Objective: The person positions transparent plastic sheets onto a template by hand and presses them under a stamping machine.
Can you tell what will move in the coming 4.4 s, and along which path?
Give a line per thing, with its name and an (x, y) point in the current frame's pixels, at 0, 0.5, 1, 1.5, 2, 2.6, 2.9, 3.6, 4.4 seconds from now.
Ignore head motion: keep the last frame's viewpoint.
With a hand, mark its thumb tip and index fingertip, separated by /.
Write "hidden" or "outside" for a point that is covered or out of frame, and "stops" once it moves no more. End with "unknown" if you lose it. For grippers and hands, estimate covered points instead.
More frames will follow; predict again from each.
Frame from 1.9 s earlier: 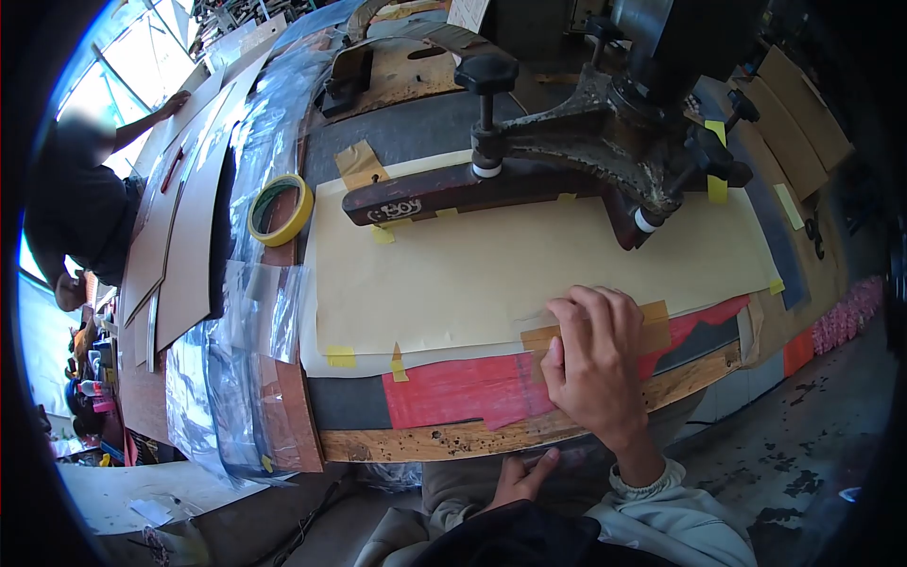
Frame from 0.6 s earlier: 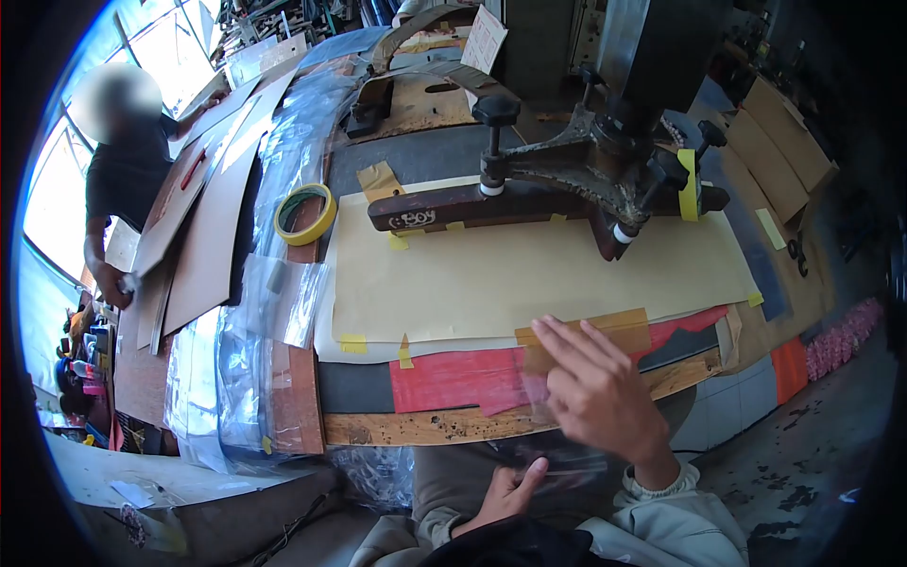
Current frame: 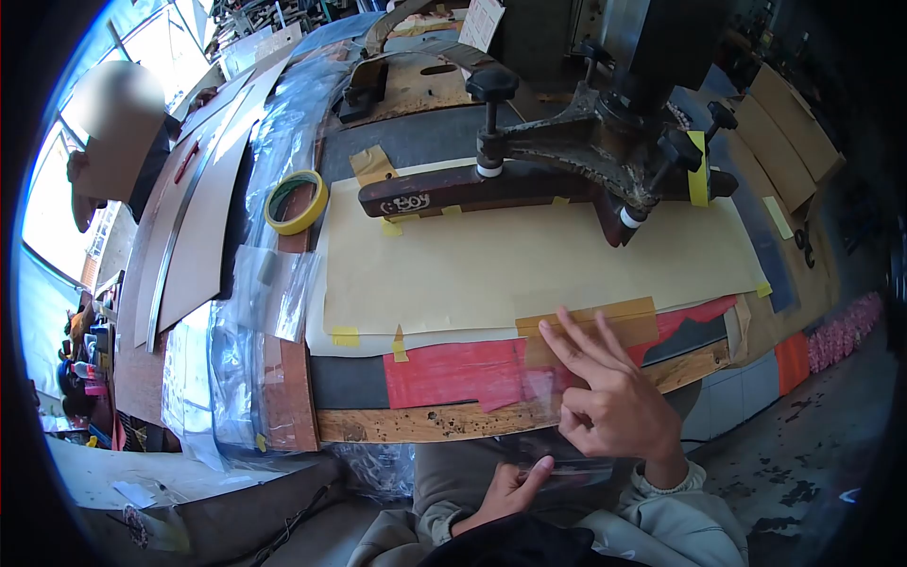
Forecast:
transparent plastic sheets: (554, 397) (559, 392) (568, 395) (548, 408) (549, 409) (548, 405) (534, 397) (519, 379) (518, 366)
left hand: (547, 460)/(539, 491) (555, 467)/(542, 493) (553, 464)/(552, 477) (541, 452)/(534, 476) (541, 451)/(539, 476) (537, 490)/(560, 459) (512, 490)/(543, 465) (514, 493)/(533, 448) (531, 486)/(553, 458)
right hand: (573, 404)/(586, 401) (579, 448)/(595, 440) (559, 500)/(573, 461) (554, 427)/(548, 365) (553, 415)/(561, 381) (546, 438)/(562, 370) (521, 413)/(522, 368) (495, 351)/(515, 298) (493, 326)/(516, 272)

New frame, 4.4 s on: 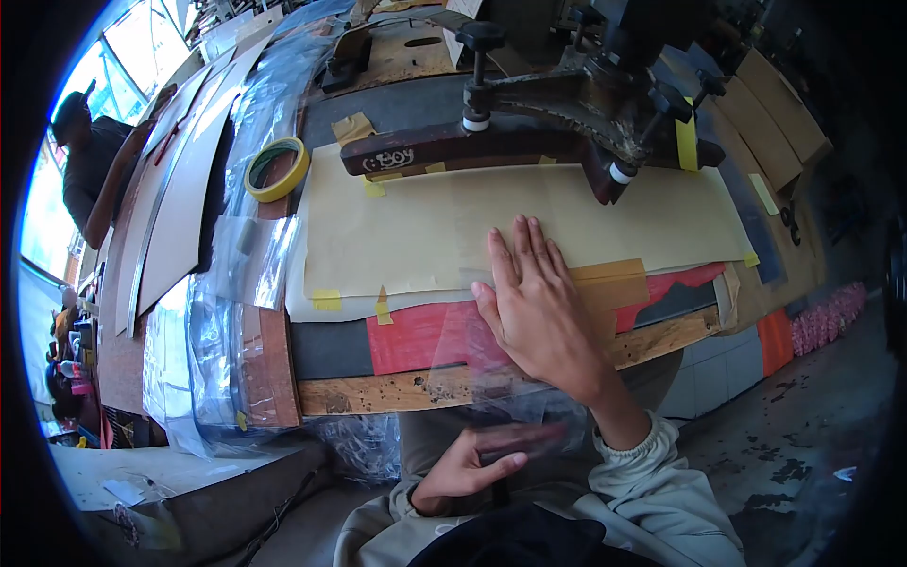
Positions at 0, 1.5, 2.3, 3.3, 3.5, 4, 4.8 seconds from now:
left hand: (526, 455)/(546, 425) (531, 426)/(553, 407) (529, 425)/(551, 406) (532, 421)/(553, 400) (529, 417)/(548, 398) (530, 420)/(543, 401) (530, 419)/(541, 402)

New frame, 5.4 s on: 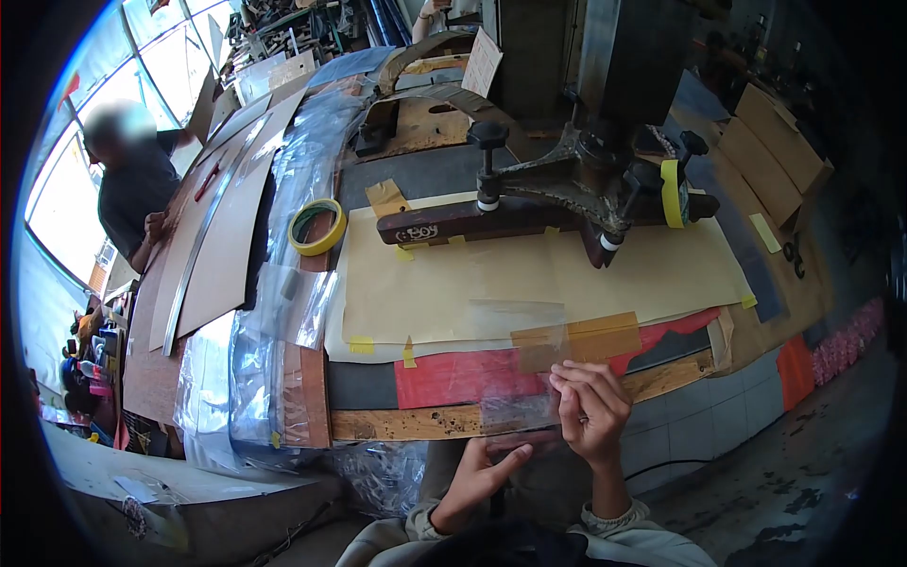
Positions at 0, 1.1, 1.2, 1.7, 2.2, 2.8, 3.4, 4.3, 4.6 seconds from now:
transparent plastic sheets: (517, 380) (517, 379) (517, 379) (518, 378) (521, 380) (526, 390) (535, 417) (534, 405) (536, 394)
left hand: (530, 450)/(540, 435) (531, 449)/(542, 435) (531, 449)/(541, 435) (530, 449)/(542, 433) (517, 435)/(539, 439) (516, 442)/(550, 445) (528, 511)/(553, 507) (533, 498)/(560, 495) (537, 496)/(561, 494)

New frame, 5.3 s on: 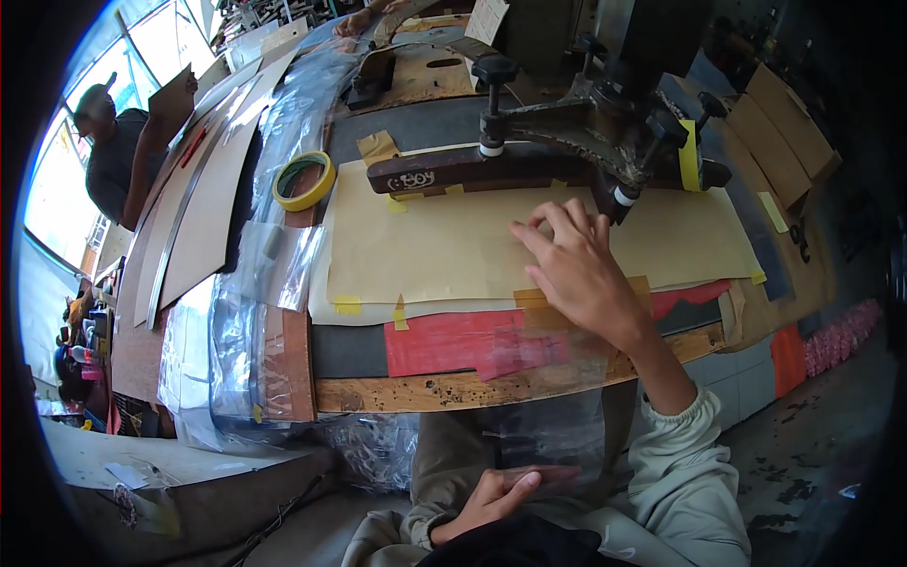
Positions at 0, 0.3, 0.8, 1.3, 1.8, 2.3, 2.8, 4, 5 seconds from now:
transparent plastic sheets: (540, 363) (536, 367) (539, 356) (537, 354) (538, 353) (539, 353) (534, 343) (535, 315) (537, 307)
left hand: (540, 474)/(567, 470) (540, 471)/(565, 468) (530, 474)/(551, 470) (538, 470)/(562, 468) (539, 471)/(560, 470) (537, 466)/(563, 464) (542, 453)/(572, 449) (532, 406)/(556, 406) (529, 402)/(544, 400)
right hand: (534, 261)/(525, 228) (529, 300)/(526, 263) (533, 299)/(537, 265) (526, 298)/(536, 271) (526, 302)/(532, 271) (525, 301)/(531, 269) (527, 280)/(522, 247) (515, 236)/(507, 217) (518, 235)/(512, 215)

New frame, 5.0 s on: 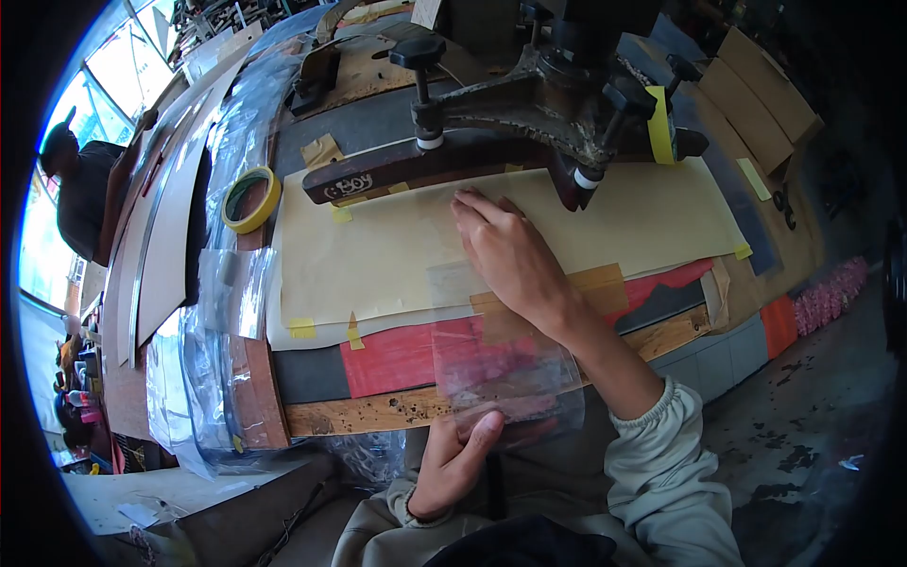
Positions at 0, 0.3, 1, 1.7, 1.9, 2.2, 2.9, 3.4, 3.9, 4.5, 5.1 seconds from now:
transparent plastic sheets: (496, 312) (494, 309) (492, 308) (488, 300) (486, 299) (486, 299) (490, 297) (492, 301) (492, 304) (495, 310) (490, 348)
right hand: (470, 234)/(462, 212) (472, 232)/(462, 208) (465, 225)/(467, 203) (458, 232)/(471, 207) (457, 229)/(469, 204) (457, 225)/(469, 200) (456, 226)/(468, 200) (456, 226)/(468, 200) (456, 226)/(467, 198) (455, 228)/(471, 200) (523, 329)/(513, 297)

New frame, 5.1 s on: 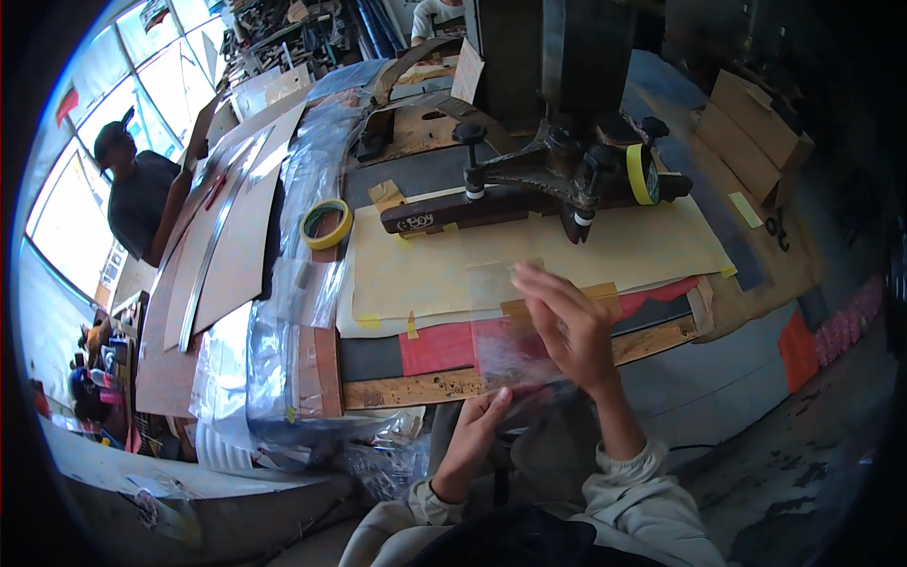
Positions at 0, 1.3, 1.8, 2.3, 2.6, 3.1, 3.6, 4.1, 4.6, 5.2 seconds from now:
transparent plastic sheets: (513, 337) (522, 354) (521, 353) (520, 352) (520, 352) (519, 347) (512, 369) (516, 417) (528, 434) (546, 440)
left hand: (507, 389)/(537, 386) (507, 381)/(536, 381) (504, 381)/(535, 379) (505, 381)/(534, 380) (505, 379)/(533, 380) (504, 378)/(532, 379) (487, 394)/(523, 392) (499, 488)/(528, 485) (521, 477)/(532, 438) (523, 486)/(537, 456)
right hand: (533, 304)/(527, 286) (502, 466)/(515, 487) (503, 467)/(513, 489) (505, 463)/(515, 484) (509, 457)/(518, 480) (504, 472)/(506, 492) (506, 473)/(507, 492) (592, 419)/(570, 433) (574, 425)/(555, 386) (601, 410)/(561, 409)

